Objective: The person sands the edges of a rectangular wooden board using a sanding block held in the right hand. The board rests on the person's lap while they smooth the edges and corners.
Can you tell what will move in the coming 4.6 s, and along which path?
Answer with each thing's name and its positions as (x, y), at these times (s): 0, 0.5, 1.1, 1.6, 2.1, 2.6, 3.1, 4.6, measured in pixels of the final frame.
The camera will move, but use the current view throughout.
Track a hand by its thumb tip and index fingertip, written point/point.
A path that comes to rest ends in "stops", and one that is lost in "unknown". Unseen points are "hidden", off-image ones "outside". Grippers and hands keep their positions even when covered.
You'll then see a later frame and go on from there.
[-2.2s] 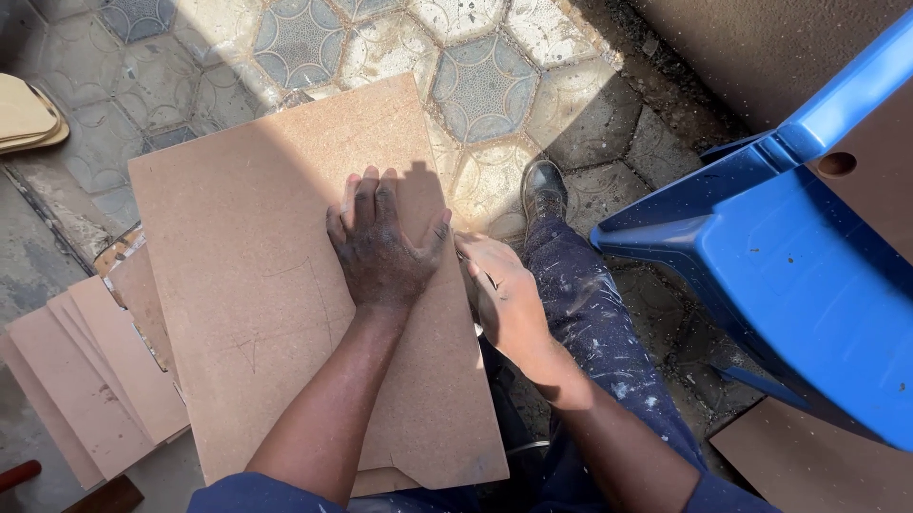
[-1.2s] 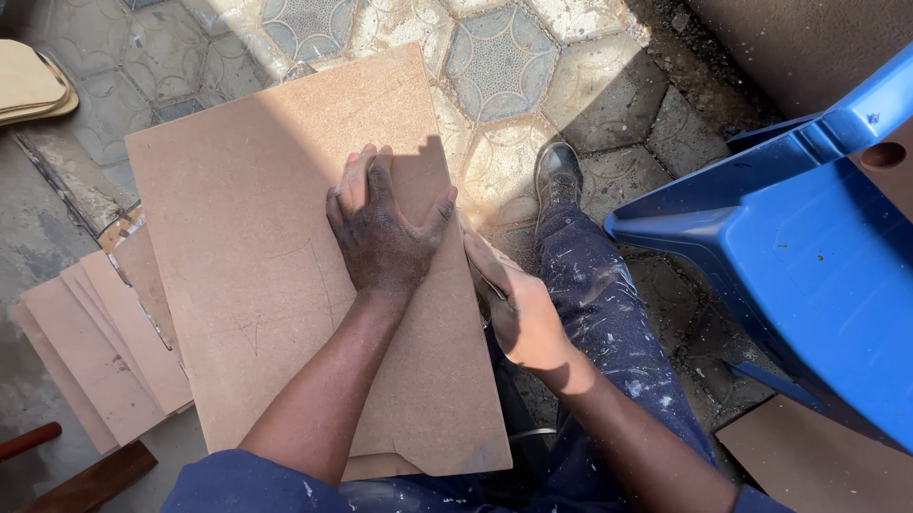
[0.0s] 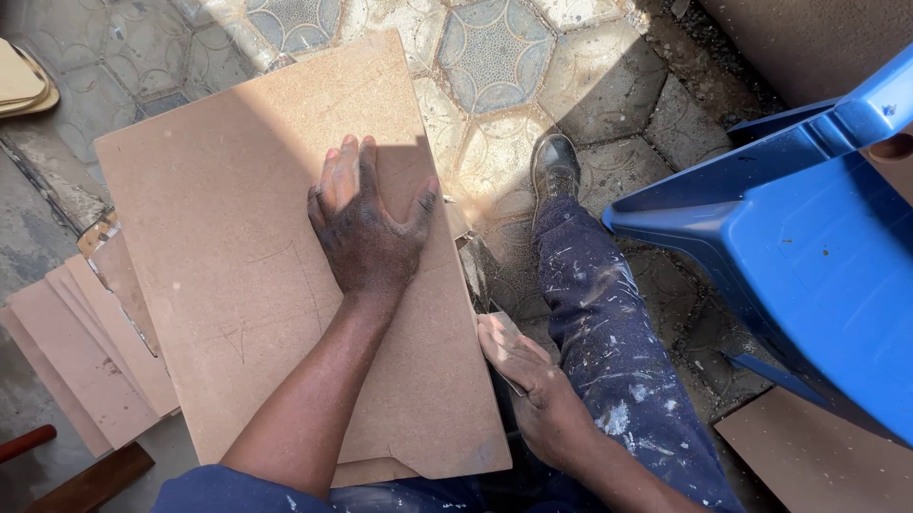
large rectangular brown fibreboard: (302, 265) (302, 272) (298, 275) (298, 282) (293, 292) (298, 296) stops
folded dark sandpaper: (502, 365) (497, 350) (476, 289) (415, 164) (459, 175) (447, 231) (470, 290) (459, 193)
left hand: (432, 183)/(369, 140) (429, 180)/(367, 142) (402, 176)/(374, 141) (376, 179)/(372, 149) (379, 190)/(366, 146) (393, 189)/(366, 154) (424, 136)/(380, 83) (428, 86)/(385, 80)
right hand: (497, 370)/(475, 331) (471, 349)/(462, 294) (463, 293)/(439, 252) (400, 174)/(410, 125) (380, 205)/(387, 159) (433, 228)/(439, 175) (464, 299)/(455, 247) (448, 200)/(444, 148)

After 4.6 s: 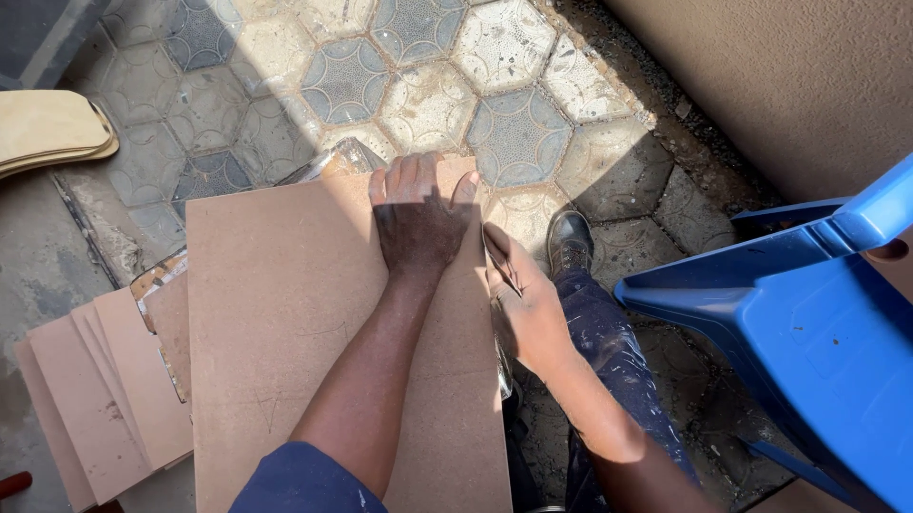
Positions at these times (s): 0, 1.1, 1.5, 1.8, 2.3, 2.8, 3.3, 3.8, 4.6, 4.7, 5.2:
folded dark sandpaper: (501, 264) (499, 261) (505, 335) (501, 284) (499, 242) (495, 238) (499, 266) (499, 253) (504, 251) (509, 286) (504, 252)
left hand: (479, 170)/(440, 162) (462, 162)/(437, 154) (480, 172)/(439, 165) (487, 174)/(438, 159) (486, 173)/(440, 156) (484, 172)/(439, 157) (476, 171)/(438, 161) (471, 171)/(438, 162) (463, 168)/(440, 161) (462, 166)/(443, 156) (479, 172)/(447, 151)
right hand: (491, 269)/(490, 223) (493, 260)/(485, 219) (502, 345)/(494, 300) (493, 295)/(498, 242) (492, 244)/(489, 196) (490, 243)/(485, 191) (490, 265)/(486, 223) (493, 258)/(495, 212) (499, 261)/(498, 212) (500, 291)/(499, 244) (500, 262)/(495, 213)

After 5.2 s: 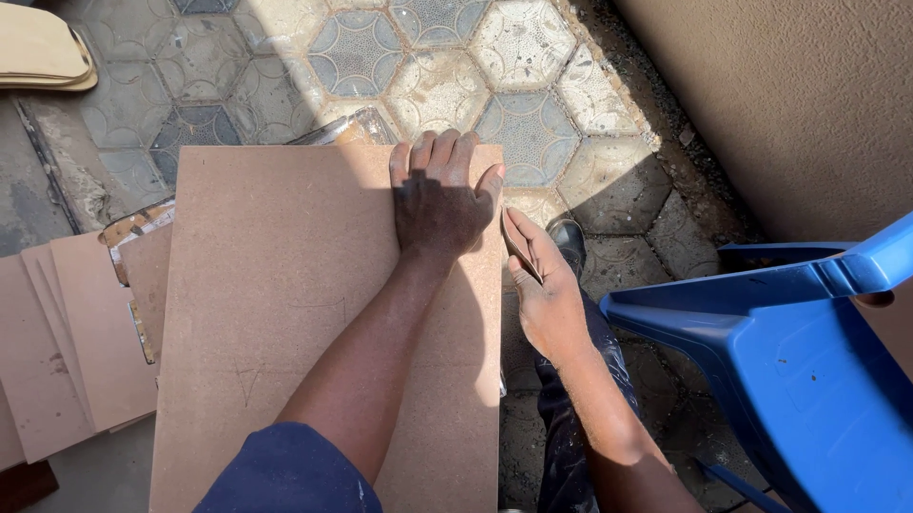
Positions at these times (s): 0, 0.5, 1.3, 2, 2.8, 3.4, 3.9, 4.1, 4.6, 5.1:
large rectangular brown fibreboard: (334, 331) (333, 334) (329, 323) (334, 318) (332, 320) (339, 317) (350, 315) (357, 312) (368, 311) (371, 304)
folded dark sandpaper: (519, 248) (520, 238) (517, 223) (517, 199) (517, 263) (519, 235) (562, 228) (530, 236) (510, 230) (522, 215)
left hand: (506, 161)/(474, 135) (498, 160)/(474, 143) (491, 168)/(471, 159) (499, 162)/(473, 146) stops
right hand: (513, 258)/(515, 207) (515, 248)/(515, 198) (512, 240)/(509, 185) (509, 208)/(511, 161) (510, 273)/(511, 219) (509, 241)/(516, 195) (584, 210)/(573, 185) (533, 206)/(534, 190) (515, 199)/(517, 213) (538, 201)/(513, 198)

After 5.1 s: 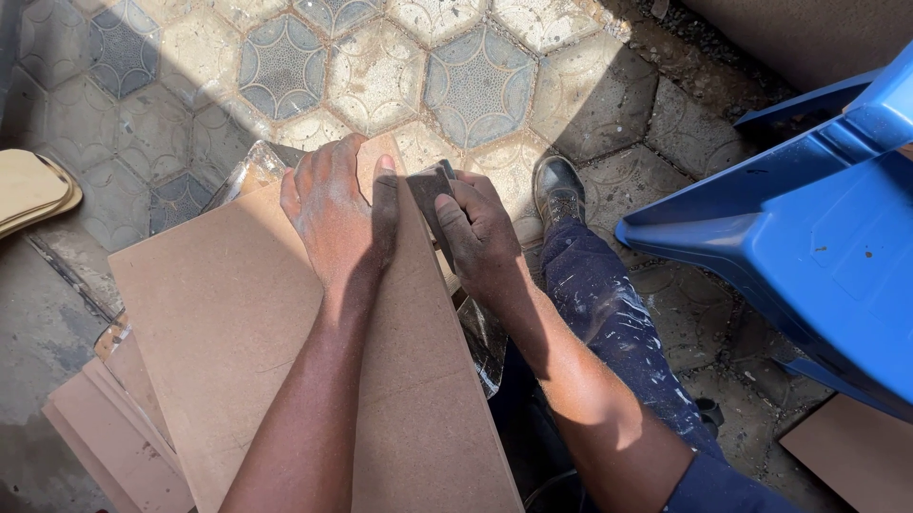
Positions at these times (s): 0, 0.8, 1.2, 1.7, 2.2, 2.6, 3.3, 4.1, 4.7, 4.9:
folded dark sandpaper: (435, 207) (440, 208) (433, 195) (436, 207) (445, 226) (432, 193) (453, 249) (413, 147) (433, 200) (463, 284)
right hand: (442, 188)/(423, 191) (426, 190)/(429, 195) (420, 187)/(419, 180) (428, 208)/(423, 198) (434, 221)/(429, 212) (422, 195)/(416, 184) (442, 252)/(440, 240) (406, 144)/(404, 119) (420, 195)/(424, 192) (441, 279)/(444, 273)

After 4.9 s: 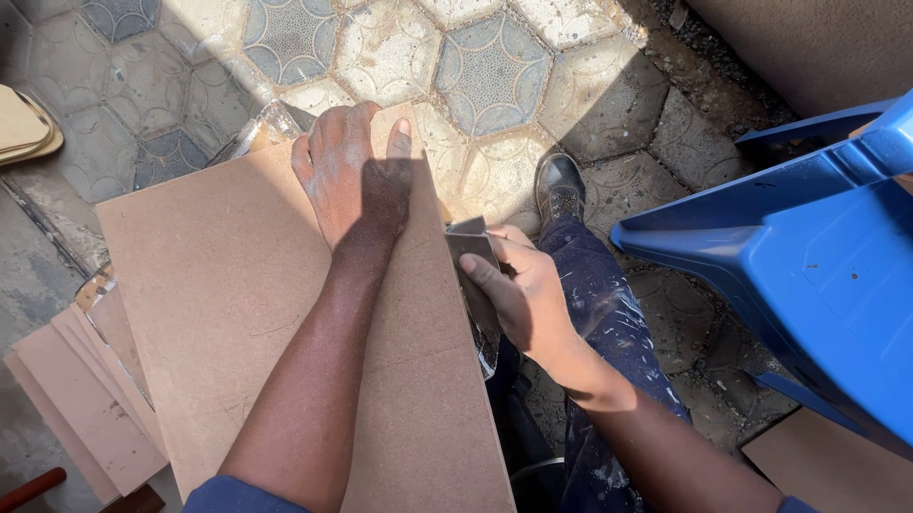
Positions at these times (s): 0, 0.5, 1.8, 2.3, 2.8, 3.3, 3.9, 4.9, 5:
large rectangular brown fibreboard: (305, 325) (300, 334) (313, 362) (306, 352) (304, 346) (306, 343) (299, 356) (286, 360) (293, 355)
folded dark sandpaper: (474, 264) (478, 293) (457, 238) (457, 230) (463, 259) (481, 318) (434, 312) (451, 330) (442, 268)
left hand: (397, 115)/(373, 111) (401, 127)/(377, 114) (436, 264)/(396, 218) (441, 265)/(395, 218) (439, 261)/(394, 216) (435, 257)/(390, 212) (374, 283)/(363, 222) (366, 278)/(337, 216) (374, 267)/(349, 214)
right hand: (453, 256)/(454, 251) (465, 280)/(453, 283) (432, 225)/(435, 223) (442, 211)/(444, 207) (442, 255)/(446, 251) (460, 322)/(456, 317) (415, 346)/(417, 271) (417, 360)/(435, 269) (394, 285)/(445, 201)

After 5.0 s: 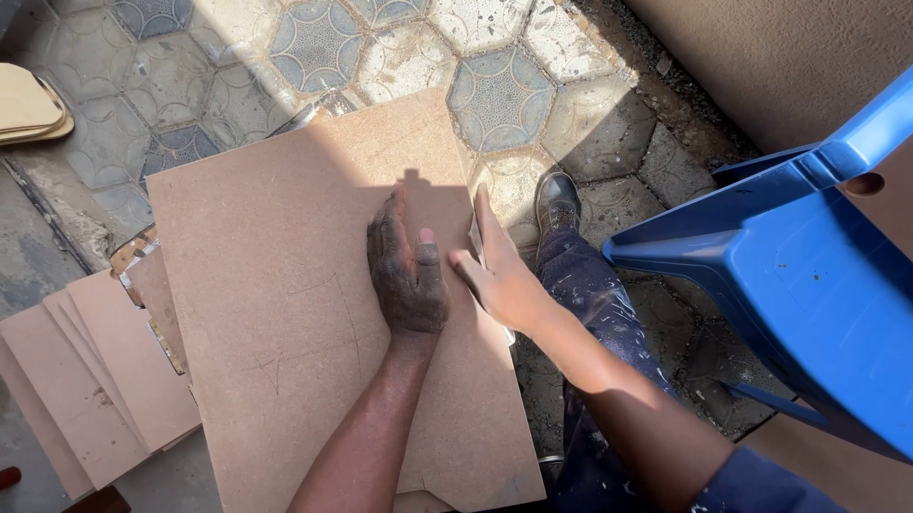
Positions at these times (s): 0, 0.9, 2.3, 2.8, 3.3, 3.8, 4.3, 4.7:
large rectangular brown fibreboard: (342, 308) (359, 296) (361, 299) (356, 289) (358, 287) (364, 281) stops
folded dark sandpaper: (478, 239) (453, 111) (473, 184) (501, 263) (502, 247) (505, 251) (517, 281) (482, 201)
left hand: (422, 232)/(400, 187) (459, 218)/(425, 180) (462, 214)/(435, 180) stops
right hand: (441, 245)/(479, 185) (443, 108)/(434, 84) (483, 190)/(453, 154) (494, 263)/(474, 230) (484, 259)/(468, 217) (503, 232)/(483, 237) (502, 277)/(504, 288) (470, 186)/(462, 194)

